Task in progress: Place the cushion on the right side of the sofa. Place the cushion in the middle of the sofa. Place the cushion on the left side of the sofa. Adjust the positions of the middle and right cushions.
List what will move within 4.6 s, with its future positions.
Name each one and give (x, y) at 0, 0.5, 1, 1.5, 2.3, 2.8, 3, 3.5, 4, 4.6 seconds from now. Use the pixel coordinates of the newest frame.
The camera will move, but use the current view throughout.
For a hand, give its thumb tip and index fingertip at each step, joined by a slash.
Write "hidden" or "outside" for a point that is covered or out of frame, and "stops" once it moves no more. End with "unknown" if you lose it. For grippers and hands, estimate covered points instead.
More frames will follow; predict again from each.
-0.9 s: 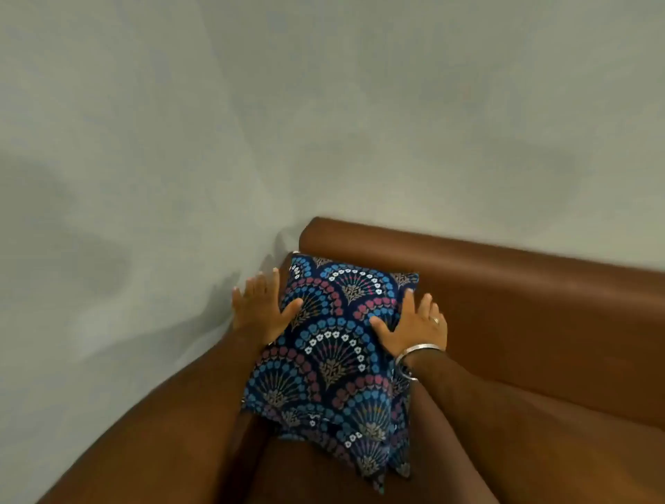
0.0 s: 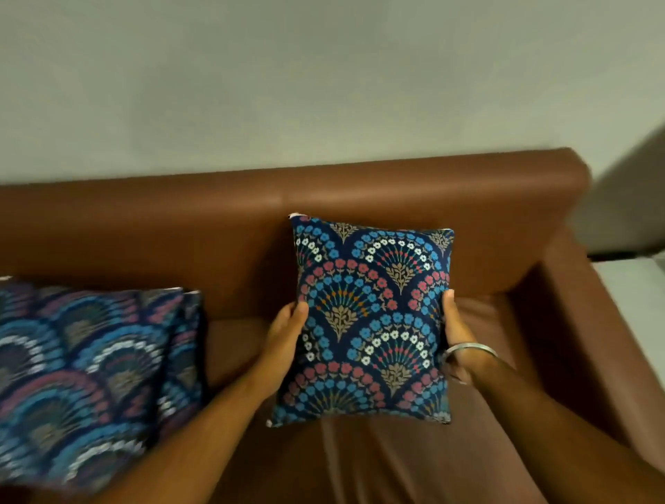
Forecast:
blue fan-patterned cushion: (370, 322) (493, 293) (462, 309) stops
blue fan-patterned cushion: (78, 374) (78, 374) (78, 374) (73, 382) (336, 305) (350, 308) (350, 308) (350, 308) (350, 308) (328, 305)
blue fan-patterned cushion: (183, 358) (183, 358) (183, 358) (183, 358) (183, 358) (95, 374) (83, 376) (65, 323) (92, 328) (92, 328)
left hand: (315, 304)/(315, 304) (497, 290)/(461, 273) (216, 341)/(191, 316) outside (266, 306)/(259, 298) (46, 328)/(42, 340) (44, 312)/(62, 326) outside outside (241, 302)/(252, 302)
right hand: (444, 287)/(411, 311) (590, 272)/(544, 277) (279, 362)/(293, 339) (127, 347)/(145, 369) (374, 295)/(384, 288) (182, 359)/(202, 352) (148, 340)/(180, 345) (128, 328)/(137, 329) (157, 363)/(193, 329) (347, 301)/(371, 290)

